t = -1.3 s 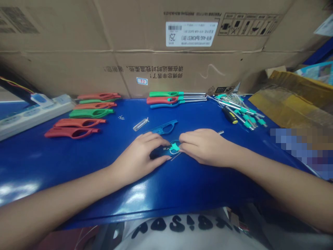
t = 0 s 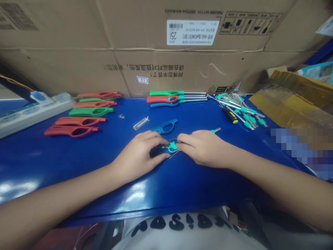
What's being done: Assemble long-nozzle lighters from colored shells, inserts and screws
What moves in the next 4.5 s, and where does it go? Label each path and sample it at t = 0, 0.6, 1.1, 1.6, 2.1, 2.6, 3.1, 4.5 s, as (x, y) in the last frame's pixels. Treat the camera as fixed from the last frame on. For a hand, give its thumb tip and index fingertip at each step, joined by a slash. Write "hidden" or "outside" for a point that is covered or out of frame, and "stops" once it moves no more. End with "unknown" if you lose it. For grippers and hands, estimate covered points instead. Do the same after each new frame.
small clear gas tank: (141, 123) (141, 123) (141, 123) (141, 123) (141, 123) (140, 121) (140, 120) (167, 145)
left hand: (170, 154)/(170, 147) (168, 154)/(175, 144) (166, 154)/(175, 144) (166, 154)/(174, 145) (166, 154)/(174, 145) (156, 132)/(158, 123) (144, 123)/(143, 118) (167, 148)/(175, 144)
right hand: (183, 147)/(180, 148) (184, 155)/(179, 147) (183, 152)/(180, 151) (184, 148)/(183, 148) (185, 151)/(182, 149) (183, 150)/(178, 146) (182, 153)/(178, 152) (182, 143)/(179, 143)

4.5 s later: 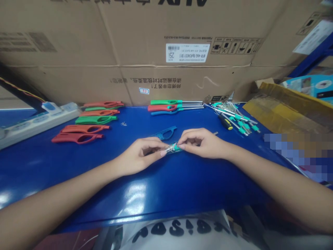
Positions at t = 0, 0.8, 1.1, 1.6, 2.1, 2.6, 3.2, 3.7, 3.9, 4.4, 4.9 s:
small clear gas tank: (166, 150) (169, 150) (169, 149) (169, 150) (169, 149) (168, 149) (168, 149) (165, 140) (164, 139) (165, 144) (166, 148)
left hand: (167, 153)/(174, 150) (167, 154)/(175, 149) (168, 154)/(176, 149) (168, 154)/(175, 150) (168, 154)/(176, 149) (168, 153)/(174, 148) (168, 152)/(174, 147) (168, 145)/(170, 139) (167, 143)/(167, 137) (168, 149)/(167, 145) (168, 152)/(168, 147)
right hand: (180, 148)/(178, 148) (195, 147)/(196, 149) (195, 147)/(196, 149) (197, 145)/(197, 149) (197, 146)/(201, 151) (195, 147)/(200, 153) (189, 147)/(193, 149) (175, 153)/(172, 150) (174, 154)/(173, 154) (178, 148)/(179, 145) (177, 148)/(178, 148)

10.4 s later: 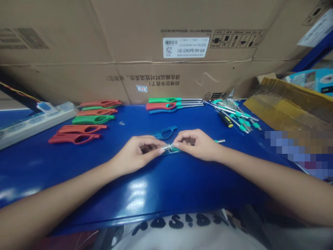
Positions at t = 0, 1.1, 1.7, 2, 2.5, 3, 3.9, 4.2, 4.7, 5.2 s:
small clear gas tank: (165, 148) (164, 148) (164, 148) (164, 147) (164, 146) (164, 148) (160, 152) stops
left hand: (166, 151)/(168, 148) (164, 150)/(168, 149) (164, 150)/(168, 147) (163, 149)/(167, 146) (163, 148)/(168, 146) (162, 148)/(167, 147) (159, 155)/(164, 152) stops
right hand: (173, 146)/(175, 149) (172, 145)/(173, 148) (172, 147)/(174, 148) (172, 145)/(174, 147) (172, 145)/(173, 147) (171, 146)/(172, 148) (177, 146)/(171, 145) (176, 159)/(165, 150) (175, 163)/(165, 151) (174, 165)/(165, 151)

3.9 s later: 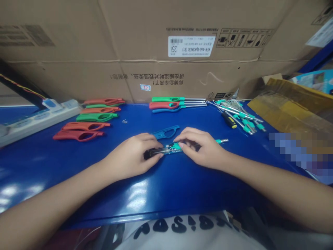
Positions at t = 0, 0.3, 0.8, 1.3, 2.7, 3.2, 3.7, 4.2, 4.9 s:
blue lighter shell half (hollow base): (170, 151) (168, 152) (168, 153) (168, 153) (171, 151) (171, 151) (173, 151) (174, 150) (176, 149)
left hand: (162, 154)/(166, 151) (161, 153)/(165, 151) (162, 153)/(165, 152) (162, 153)/(165, 153) (162, 153)/(165, 152) (162, 153)/(164, 152) (166, 160)/(172, 152) (168, 165)/(177, 154) (167, 161)/(178, 153)
right hand: (181, 145)/(174, 145) (178, 159)/(168, 149) (178, 163)/(167, 150) (177, 164)/(168, 150) (186, 148)/(182, 148) (185, 153)/(184, 153) (185, 152)/(183, 149) (185, 149)/(183, 150) (187, 136)/(187, 135)

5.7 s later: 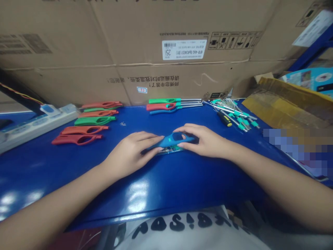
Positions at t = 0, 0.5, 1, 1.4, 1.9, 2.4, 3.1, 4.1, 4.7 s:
blue lighter shell half (hollow base): (171, 151) (170, 151) (170, 152) (168, 149) (169, 143) (167, 155) (167, 147) (167, 143) (165, 145)
blue lighter shell half (cover): (169, 142) (170, 147) (170, 147) (168, 145) (169, 139) (167, 151) (167, 144) (166, 140) (164, 141)
metal nozzle with green insert and wires: (175, 148) (176, 145) (176, 145) (177, 144) (177, 142) hidden hidden (188, 135) (187, 135)
left hand: (161, 150)/(166, 139) (163, 155)/(167, 145) (161, 156)/(166, 145) (162, 152)/(165, 146) (161, 148)/(163, 140) (166, 160)/(163, 150) (162, 152)/(163, 147) stops
right hand: (180, 144)/(174, 134) (179, 152)/(174, 143) (180, 152)/(175, 142) (177, 151)/(178, 146) (183, 140)/(187, 139) (178, 160)/(174, 150) (183, 145)/(183, 143) (188, 137)/(186, 135) (186, 138)/(185, 135)

